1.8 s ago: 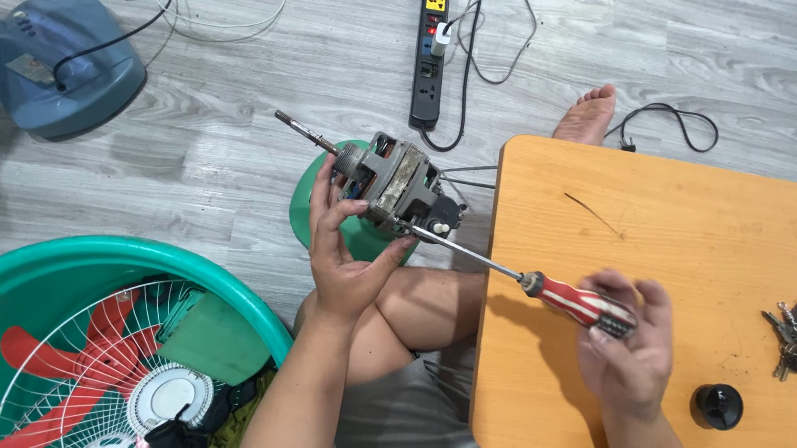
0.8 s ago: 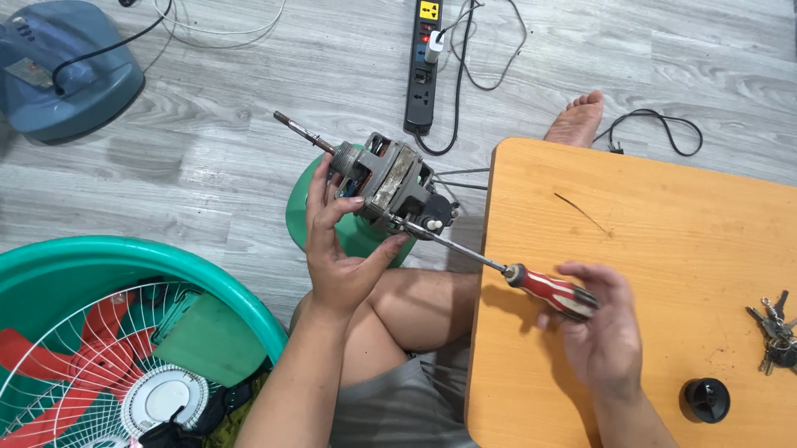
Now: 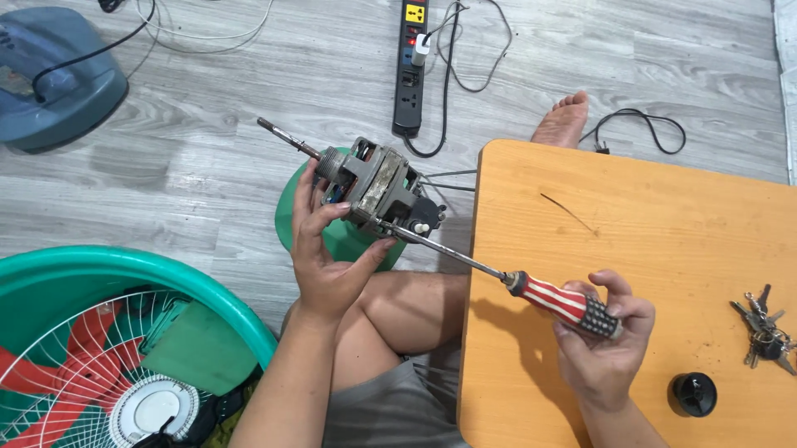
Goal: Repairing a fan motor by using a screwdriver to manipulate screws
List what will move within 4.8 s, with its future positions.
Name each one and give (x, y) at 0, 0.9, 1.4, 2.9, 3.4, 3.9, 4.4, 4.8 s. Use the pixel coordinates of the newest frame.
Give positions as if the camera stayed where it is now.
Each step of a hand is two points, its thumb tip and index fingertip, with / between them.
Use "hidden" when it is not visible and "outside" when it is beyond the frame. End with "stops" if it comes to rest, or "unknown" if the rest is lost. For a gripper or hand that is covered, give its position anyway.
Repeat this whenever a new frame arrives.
right hand: (556, 333)/(603, 310) (571, 347)/(613, 325) (552, 347)/(595, 315) (564, 327)/(596, 291) (555, 326)/(576, 291) (564, 327)/(591, 288) (560, 320)/(587, 289) (569, 304)/(567, 288)

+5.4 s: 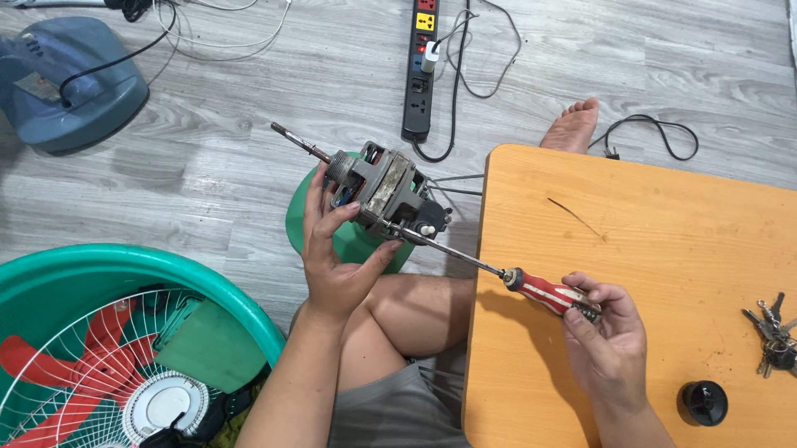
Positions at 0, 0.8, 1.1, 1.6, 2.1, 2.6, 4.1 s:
screwdriver with stars-and-stripes handle: (508, 277) (509, 281) (501, 282) (500, 277) (491, 261) (490, 269) (498, 264)
left hand: (402, 244)/(359, 208) (396, 240)/(390, 222) (395, 240)/(388, 227) (394, 243)/(384, 227) (390, 237)/(383, 214) stops
right hand: (574, 318)/(589, 300) (566, 334)/(601, 303) (563, 321)/(579, 286) (555, 323)/(573, 294) (546, 304)/(562, 277) (546, 305)/(554, 285) (546, 313)/(570, 273)

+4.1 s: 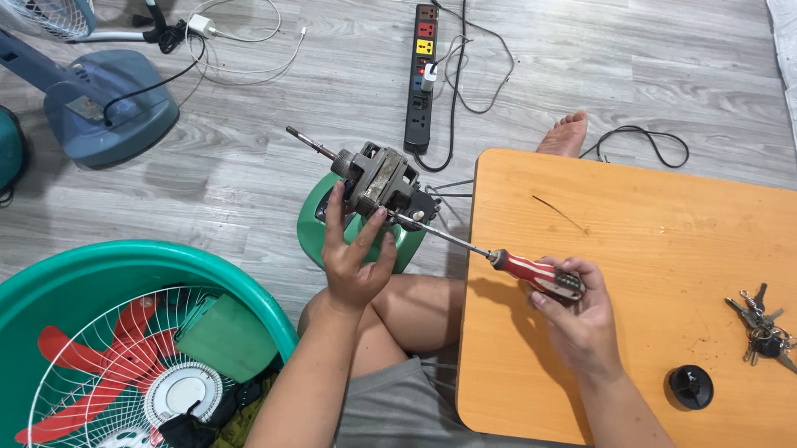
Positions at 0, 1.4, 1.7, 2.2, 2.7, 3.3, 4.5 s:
screwdriver with stars-and-stripes handle: (493, 256) (486, 272) (473, 283) (503, 278) (522, 270) (538, 256) (575, 243)
left hand: (389, 235)/(386, 210) (387, 236)/(389, 211) (386, 240)/(387, 211) (387, 222)/(391, 208) (398, 216)/(403, 218) (408, 236)/(409, 233) (482, 369)/(489, 356)
right hand: (539, 301)/(560, 263) (550, 288)/(543, 272) (535, 292)/(536, 279) (570, 285)/(574, 277) (589, 287)/(590, 278) (596, 281)/(595, 273) (590, 291)/(596, 276)

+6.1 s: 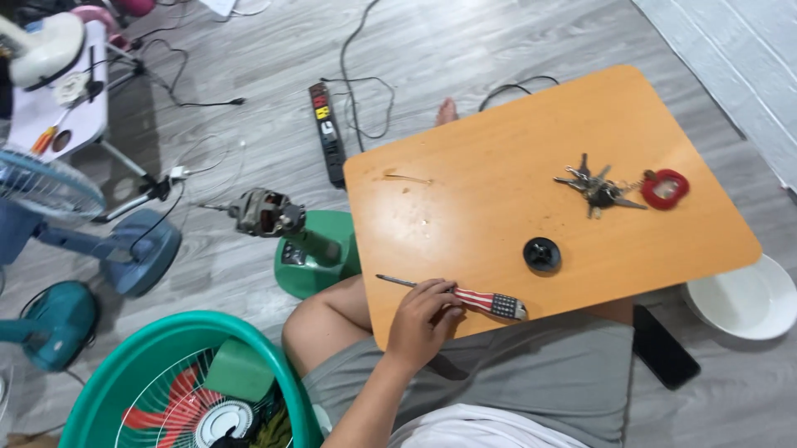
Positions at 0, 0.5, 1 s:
left hand: (458, 311)/(457, 300) (449, 304)/(446, 296) (443, 299)/(440, 292)

